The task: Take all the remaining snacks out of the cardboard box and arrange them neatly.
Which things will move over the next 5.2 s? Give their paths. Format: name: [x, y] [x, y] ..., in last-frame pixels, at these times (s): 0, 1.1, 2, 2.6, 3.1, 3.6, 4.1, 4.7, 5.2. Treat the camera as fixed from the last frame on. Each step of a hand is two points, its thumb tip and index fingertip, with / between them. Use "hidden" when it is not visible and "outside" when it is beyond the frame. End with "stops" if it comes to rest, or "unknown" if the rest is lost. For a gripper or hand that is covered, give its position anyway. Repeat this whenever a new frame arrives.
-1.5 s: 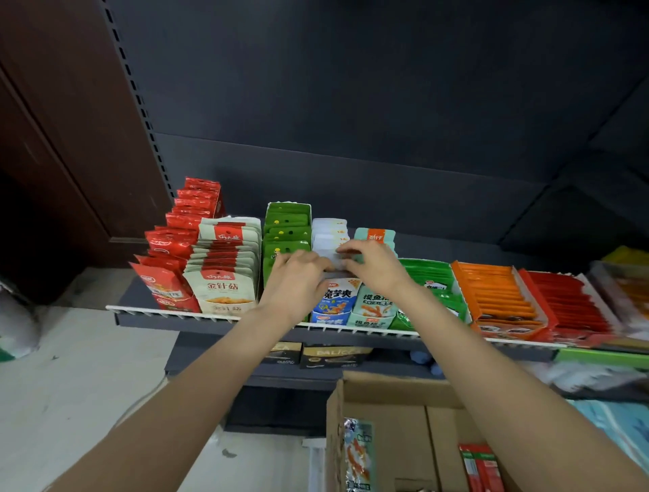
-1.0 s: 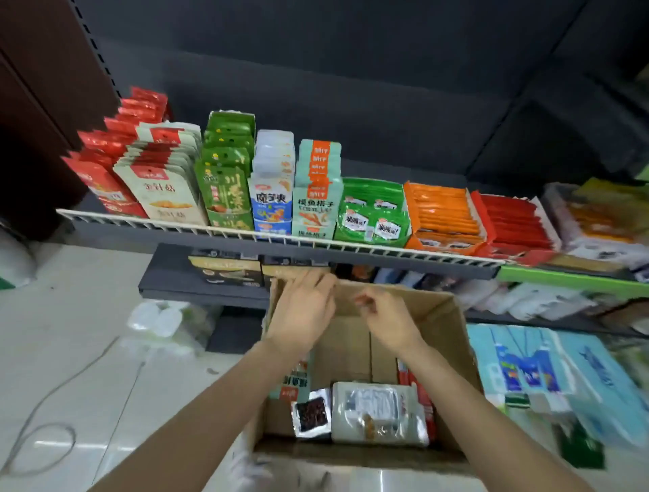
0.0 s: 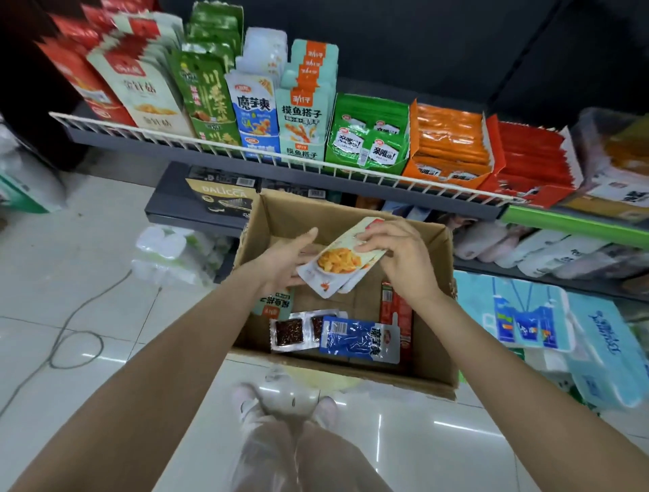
pale green enoki mushroom snack packets: [343, 259] outside outside [140, 27] stops
blue and white konjac snack packet: [359, 339] [359, 339] [359, 339] [359, 339] [359, 339] [359, 339] [355, 309] [354, 197] [282, 16]
blue and white konjac snack packet: hidden hidden hidden hidden hidden hidden hidden [267, 145] [157, 27]
green twin snack pack with clear back: [302, 331] [302, 331] [302, 331] [302, 331] [302, 331] [302, 331] [325, 327] [291, 185] [204, 88]
left hand: [319, 234]/[324, 257] [140, 31]/[142, 18] [117, 59]/[132, 30] [119, 42]/[133, 26] [179, 53]/[184, 52] [326, 279]/[331, 268] [312, 307]/[309, 306] [285, 166]/[272, 156] [175, 61]/[151, 38]
right hand: [376, 250]/[357, 246] outside [151, 11]/[147, 12] [158, 32]/[157, 30] [213, 47]/[204, 45] [361, 291]/[356, 285] [365, 301]/[365, 298] [354, 190]/[382, 127] [290, 30]/[284, 11]

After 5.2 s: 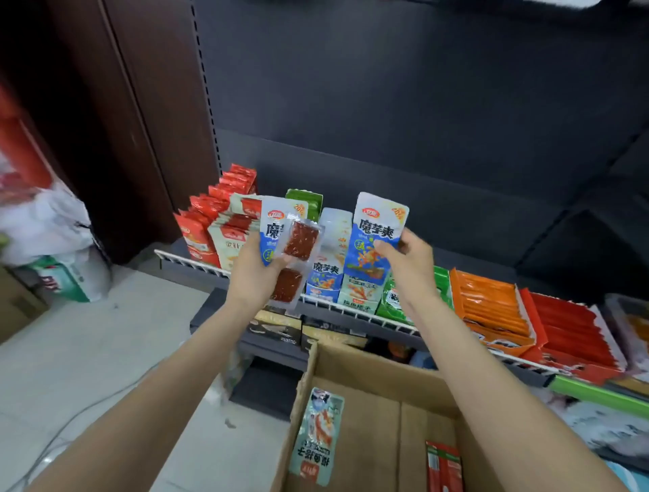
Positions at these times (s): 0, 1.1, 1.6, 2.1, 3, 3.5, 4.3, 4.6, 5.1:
blue and white konjac snack packet: [374, 238] [329, 234] [340, 241] stops
blue and white konjac snack packet: [278, 229] [286, 194] [281, 188] [336, 211] [330, 238] [310, 233] [315, 235] stops
green twin snack pack with clear back: [294, 261] [280, 219] [286, 209] [387, 216] [388, 257] [431, 276] [454, 279] [446, 279] [424, 298]
left hand: [286, 253]/[270, 233] [286, 215]/[281, 196] [288, 204]/[281, 193] [329, 204]/[329, 199] [349, 239]/[356, 232] [352, 232]/[368, 201] [425, 275]/[421, 260] [436, 262]/[433, 255] [399, 282]/[407, 284]
right hand: [376, 243]/[375, 233] [338, 231]/[346, 237] [315, 196]/[311, 202] [404, 214]/[403, 210] [405, 239]/[398, 232] [440, 257]/[428, 248] [469, 272]/[473, 267] [442, 275]/[447, 260] [445, 300]/[430, 279]

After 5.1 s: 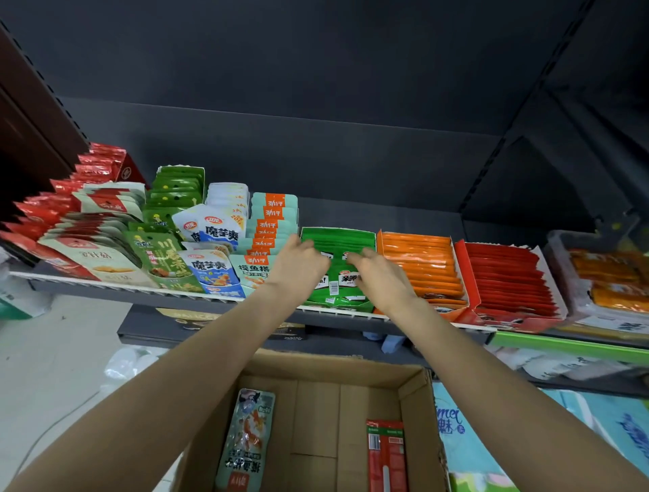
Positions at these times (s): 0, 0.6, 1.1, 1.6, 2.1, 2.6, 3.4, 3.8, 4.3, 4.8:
green twin snack pack with clear back: [339, 277] [333, 293] [333, 293] [333, 293] hidden hidden hidden hidden hidden hidden
teal fish snack packet: [246, 439] [246, 439] [246, 423] [267, 427] [254, 334] [167, 267] [240, 192] [252, 186] [262, 212] [259, 217]
red spicy strip snack packet: [386, 458] [386, 458] [388, 464] [313, 434] [311, 326] [255, 265] [306, 231] [312, 229] [304, 231] [310, 237]
left hand: [305, 263]/[318, 262] [322, 334]/[335, 323] [262, 431]/[254, 396] [268, 409]/[273, 398] [242, 326]/[263, 325] [170, 244]/[154, 217] [246, 182]/[250, 173] [257, 169]/[268, 163] [257, 207]/[271, 202] [263, 206]/[264, 208]
right hand: [365, 274]/[346, 251] [374, 328]/[368, 317] [360, 475]/[373, 419] [315, 426]/[309, 407] [301, 294]/[296, 294] [233, 250]/[246, 234] [297, 204]/[305, 202] [303, 203]/[313, 200] [297, 205]/[307, 205] [308, 212]/[318, 210]

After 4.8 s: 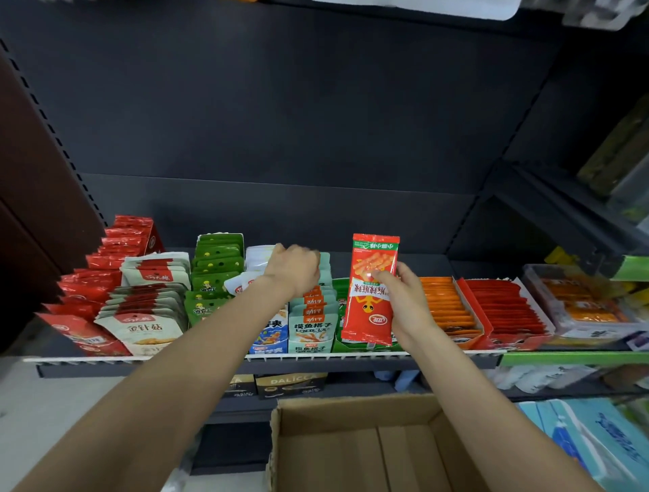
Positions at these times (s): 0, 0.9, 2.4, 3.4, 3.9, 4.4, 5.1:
red spicy strip snack packet: [370, 289] [82, 239] [61, 257] [85, 272] [85, 272] [85, 272] hidden
left hand: [312, 265]/[309, 266] [65, 261]/[74, 241] [45, 296]/[73, 274] [27, 335]/[63, 295] [73, 352]/[93, 316] [73, 330]/[74, 287] [68, 263]/[72, 243]
right hand: [370, 268]/[371, 266] [107, 244]/[110, 223] [68, 235]/[61, 232] [45, 332]/[46, 330] [87, 358]/[89, 341] [60, 343]/[74, 339] [110, 254]/[119, 228]

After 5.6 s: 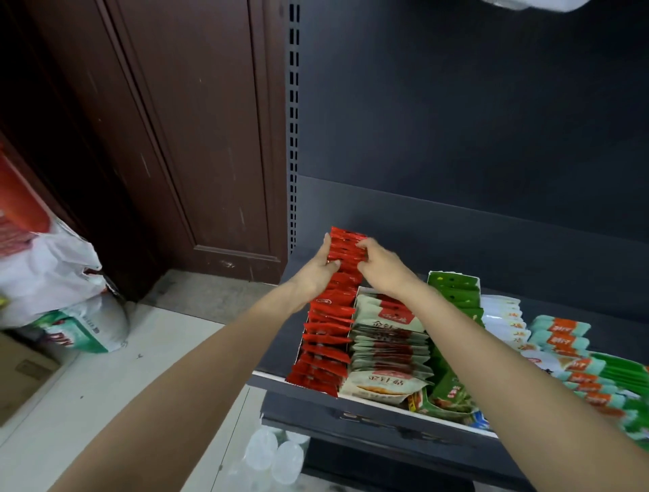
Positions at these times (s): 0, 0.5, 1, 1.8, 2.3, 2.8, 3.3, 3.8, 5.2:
left hand: [339, 257]/[327, 230] [332, 289]/[338, 260] [262, 326]/[290, 319] [317, 359]/[307, 293] [376, 363]/[383, 300] [373, 360]/[381, 296] [372, 364]/[379, 297] [374, 362]/[401, 316] [386, 343]/[392, 325]
right hand: [359, 261]/[355, 244] [345, 279]/[347, 242] [340, 310]/[333, 304] [321, 373]/[322, 311] [392, 373]/[406, 301] [400, 383]/[397, 353] [370, 410]/[371, 379] [379, 411]/[378, 375] [404, 313]/[396, 293]

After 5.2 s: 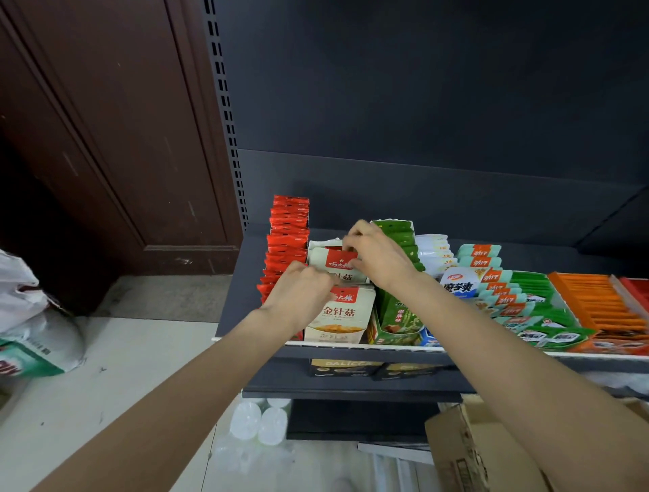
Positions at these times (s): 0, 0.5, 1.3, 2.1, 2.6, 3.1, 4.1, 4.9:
left hand: [338, 284]/[342, 269] [334, 272]/[319, 225] [330, 260]/[327, 230] [336, 299]/[334, 248] [337, 303]/[329, 249] [373, 289]/[378, 257] [406, 278]/[402, 262] [396, 296]/[404, 258]
right hand: [351, 257]/[342, 242] [341, 248]/[339, 237] [346, 288]/[353, 248] [360, 296]/[362, 245] [358, 298]/[362, 251] [434, 312]/[432, 274] [419, 308]/[412, 257] [383, 347]/[392, 330]

